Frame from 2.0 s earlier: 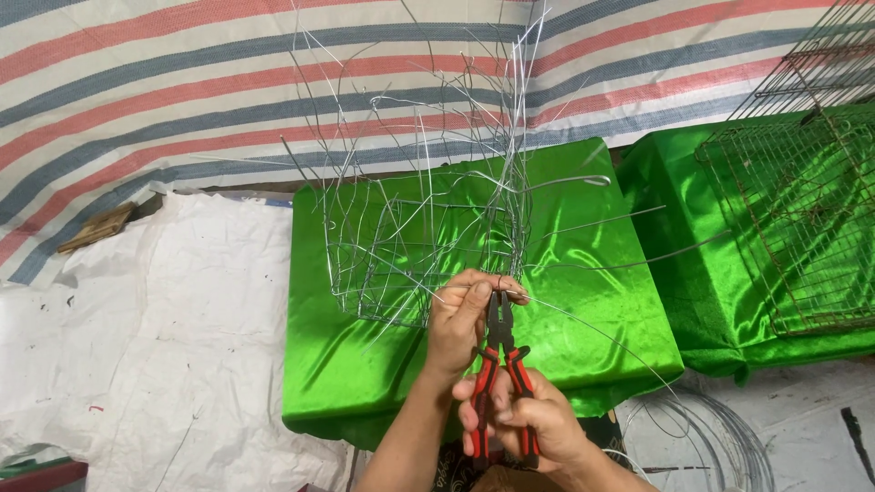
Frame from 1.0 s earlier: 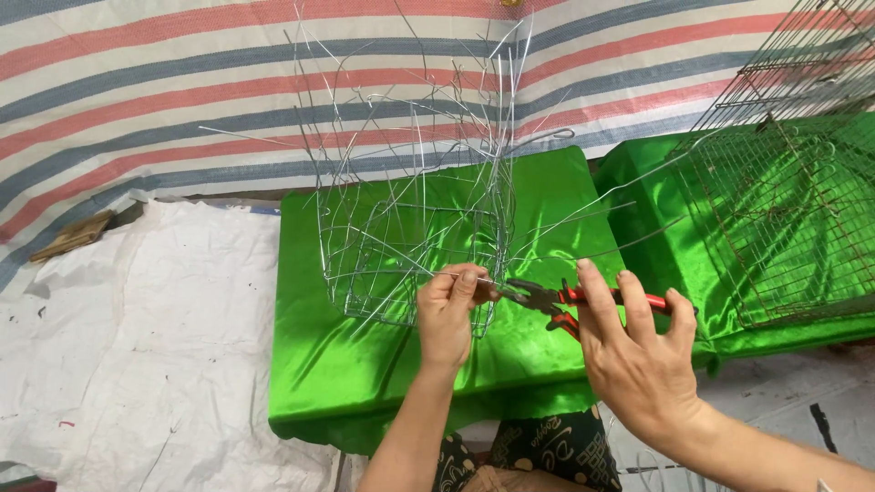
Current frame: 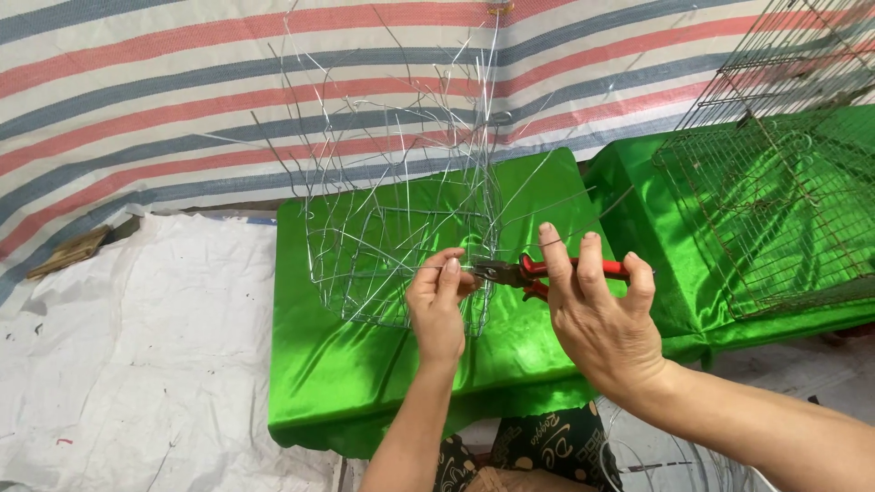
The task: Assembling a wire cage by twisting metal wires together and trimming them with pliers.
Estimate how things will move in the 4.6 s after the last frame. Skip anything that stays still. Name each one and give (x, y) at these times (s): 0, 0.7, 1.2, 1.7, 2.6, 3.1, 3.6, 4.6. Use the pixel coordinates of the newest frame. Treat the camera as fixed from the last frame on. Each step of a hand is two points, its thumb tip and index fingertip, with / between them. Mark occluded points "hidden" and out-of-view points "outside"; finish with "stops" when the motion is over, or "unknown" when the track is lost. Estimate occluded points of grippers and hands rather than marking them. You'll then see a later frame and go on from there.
red and black pliers: (539, 276) (541, 272) (539, 268) (542, 282) (563, 288) (570, 297) stops
left hand: (456, 265)/(462, 254) (458, 262)/(475, 258) (458, 264)/(474, 263) (460, 263)/(472, 256) (421, 278)/(429, 269) (448, 299)/(466, 297) (443, 299)/(442, 333) (480, 305)/(466, 319)
right hand: (572, 278)/(563, 251) (553, 267)/(561, 269) (554, 256)/(568, 265) (579, 285)/(553, 244) (567, 316)/(574, 299) (564, 370)/(537, 341) (603, 292)/(566, 295) (562, 243)/(547, 217)

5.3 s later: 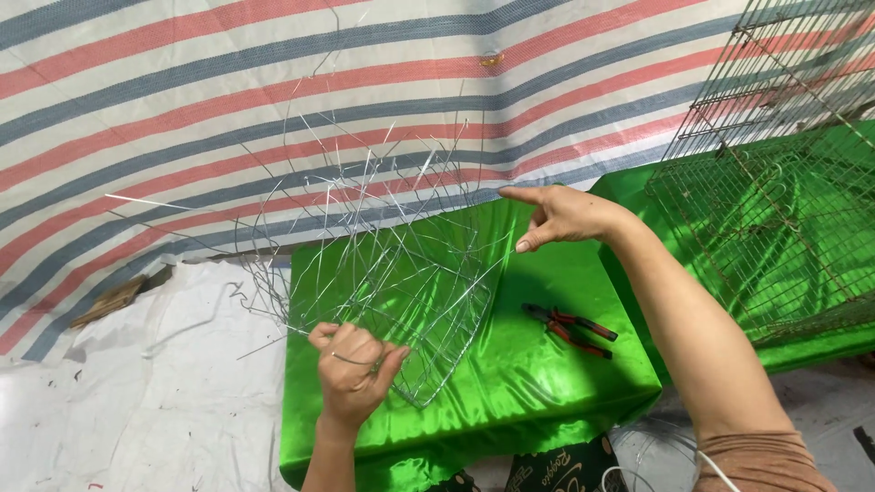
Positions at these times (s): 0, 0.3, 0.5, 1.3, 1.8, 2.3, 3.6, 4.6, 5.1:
unfinished silver wire cage: (390, 280) (379, 285) (382, 291) (398, 292) (386, 299) (382, 299) (389, 300) (377, 296) (379, 290)
left hand: (406, 348)/(387, 366) (395, 354)/(375, 349) (404, 374)/(349, 369) (291, 328)/(311, 309) (307, 323)/(293, 293) (289, 324)/(299, 311) (305, 344)/(287, 326) (323, 351)/(322, 340) (322, 352)/(321, 340)
right hand: (519, 252)/(498, 188) (492, 237)/(469, 206) (492, 238)/(476, 225) (475, 307)/(499, 305) (471, 366)/(493, 363) (492, 371)/(480, 363) (481, 390)/(491, 403) (369, 403)/(359, 378) (353, 382)/(339, 367)

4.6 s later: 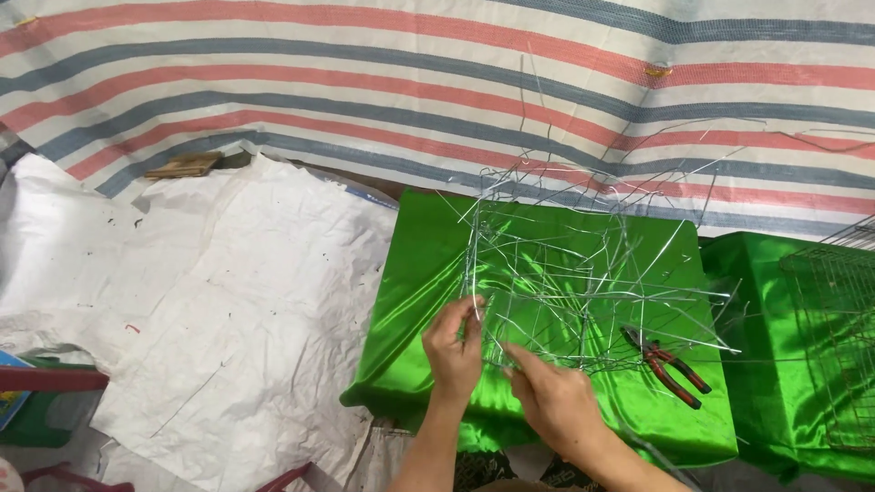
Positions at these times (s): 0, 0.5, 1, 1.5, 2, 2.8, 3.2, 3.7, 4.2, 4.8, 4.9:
unfinished silver wire cage: (550, 280) (549, 275) (556, 274) (552, 276) (557, 271) (556, 268) (556, 266) (543, 264) (542, 267) (552, 272) (551, 271)
left hand: (477, 310)/(479, 300) (470, 309)/(478, 299) (460, 316)/(455, 302) (454, 307)/(460, 306) (455, 293)/(459, 314) (449, 280)/(451, 256) (480, 305)/(446, 245) (469, 270)/(443, 233) (593, 373)/(590, 348) (611, 344)/(611, 320) (614, 362)/(617, 316)
right hand: (508, 374)/(505, 348) (498, 349)/(483, 329) (491, 342)/(480, 322) (520, 333)/(478, 315) (504, 327)/(484, 322) (654, 355)/(647, 315) (659, 359)/(634, 331) (640, 345)/(613, 334) (629, 353)/(608, 353) (621, 353)/(607, 356) (623, 354)/(613, 361)

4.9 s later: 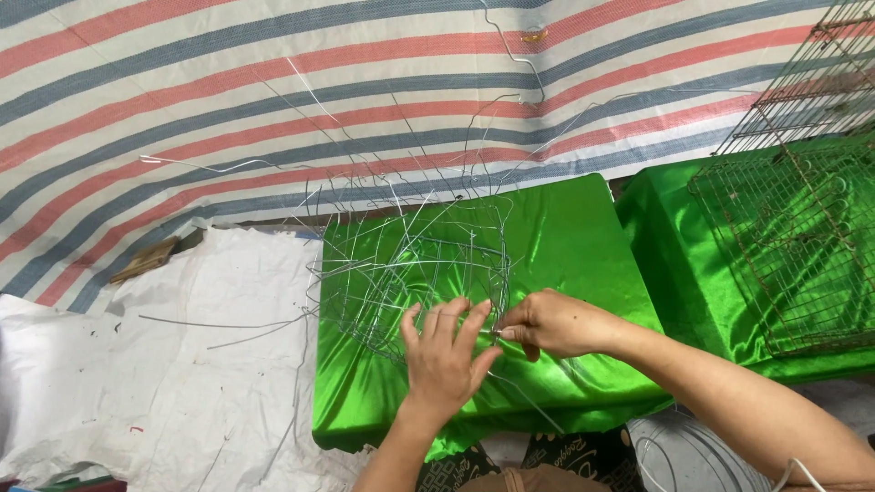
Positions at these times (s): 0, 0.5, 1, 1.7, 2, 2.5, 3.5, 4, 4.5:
left hand: (502, 346)/(483, 305) (489, 344)/(487, 324) (500, 340)/(495, 334) (506, 363)/(500, 368) (483, 351)/(480, 353) (485, 355)/(481, 350) (487, 368)/(477, 366) (484, 377)/(481, 376) (484, 391)/(474, 389)
right hand: (501, 338)/(501, 346) (505, 338)/(504, 347) (506, 341)/(498, 344) (533, 326)/(539, 326) (503, 316)/(507, 309) (529, 328)/(532, 306) (497, 350)/(493, 315) (515, 365)/(477, 320) (507, 394)/(517, 384)

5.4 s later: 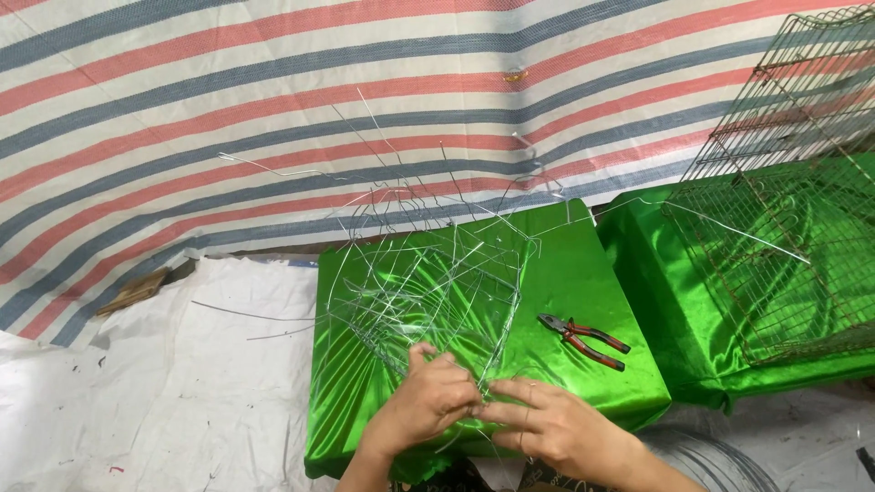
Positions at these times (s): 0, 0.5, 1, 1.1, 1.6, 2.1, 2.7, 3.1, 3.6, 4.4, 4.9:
left hand: (485, 406)/(477, 407) (479, 384)/(474, 379) (469, 376)/(467, 362) (471, 374)/(463, 362) (477, 352)/(475, 347) (480, 342)/(466, 341) (494, 360)/(485, 361) (498, 352)/(485, 354) (488, 356)/(480, 360) (478, 347)/(475, 352) (474, 345)/(472, 354)
right hand: (506, 440)/(494, 438) (533, 385)/(528, 383) (480, 419)/(483, 399) (481, 400)/(483, 379) (482, 372)/(493, 351) (487, 352)/(484, 335) (487, 345)/(494, 344) (503, 367)/(495, 338) (497, 355)/(501, 357) (488, 352)/(497, 350) (487, 352)/(499, 350)

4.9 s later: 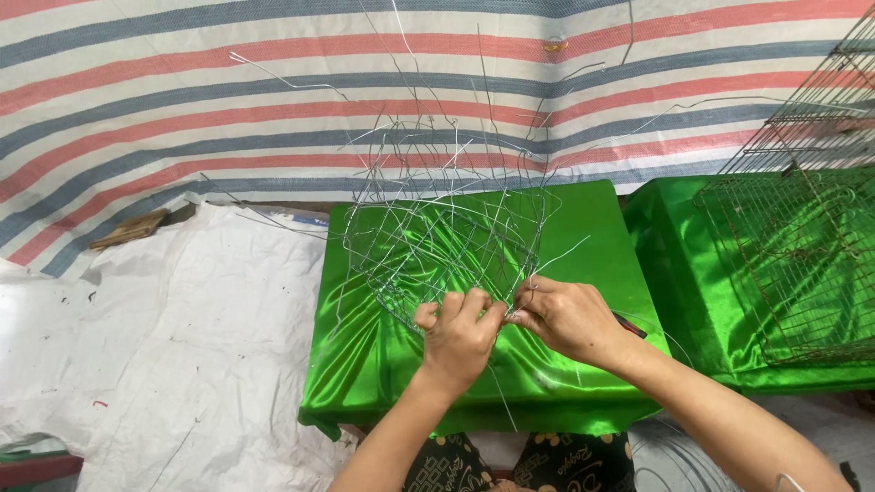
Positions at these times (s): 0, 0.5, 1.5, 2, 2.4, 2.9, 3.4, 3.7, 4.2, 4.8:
unfinished silver wire cage: (444, 239) (438, 231) (445, 243) (443, 249) (449, 245) (450, 241) (459, 242) stops
left hand: (498, 307)/(494, 316) (496, 302)/(485, 294) (514, 322)/(499, 306) (521, 313)/(513, 321) (515, 295)/(507, 300) (535, 313)/(510, 303) (545, 314)/(515, 308) (545, 319)/(519, 311) (538, 319)/(519, 313) (540, 327)/(537, 317)
right hand: (511, 315)/(524, 316) (514, 309)/(523, 311) (525, 316)/(535, 318) (530, 311)/(541, 320) (533, 302)/(538, 310) (526, 295)/(533, 302) (539, 372)/(539, 359) (543, 281)/(573, 253) (546, 316)/(536, 314) (540, 396)/(556, 415)

